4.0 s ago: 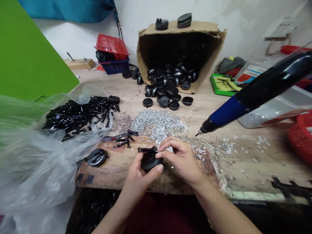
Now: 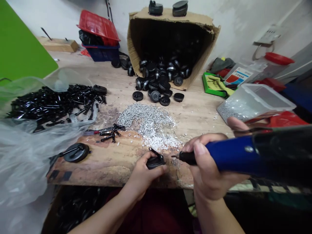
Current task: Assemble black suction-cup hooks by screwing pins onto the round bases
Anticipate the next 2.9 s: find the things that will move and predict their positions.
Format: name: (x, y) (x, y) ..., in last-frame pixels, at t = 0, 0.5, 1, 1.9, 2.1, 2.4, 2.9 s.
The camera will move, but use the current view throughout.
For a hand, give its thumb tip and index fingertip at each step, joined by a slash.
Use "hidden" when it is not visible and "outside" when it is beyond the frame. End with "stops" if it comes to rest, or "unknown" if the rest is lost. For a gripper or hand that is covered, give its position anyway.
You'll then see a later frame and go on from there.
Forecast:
blue and black electric screwdriver: (253, 155) (247, 82) stops
black suction-cup base with hook pin: (156, 162) (141, 175) (84, 170) (91, 156) stops
round black suction-cup base: (138, 96) (138, 96) (138, 96) (138, 96) (138, 95) (140, 88) (129, 156)
round black suction-cup base: (165, 101) (165, 101) (165, 101) (165, 101) (161, 99) (164, 94) (148, 165)
left hand: (168, 165)/(158, 162) (151, 176)/(149, 161) (94, 171)/(89, 155) (132, 97)/(131, 91) (140, 93)/(139, 88) (142, 91)/(139, 87) (135, 154)/(125, 151)
right hand: (192, 141)/(225, 119) (148, 166)/(144, 162) (90, 162)/(88, 160) (161, 101)/(165, 95) (158, 101)/(164, 97) (162, 99)/(166, 90) (160, 176)/(139, 162)

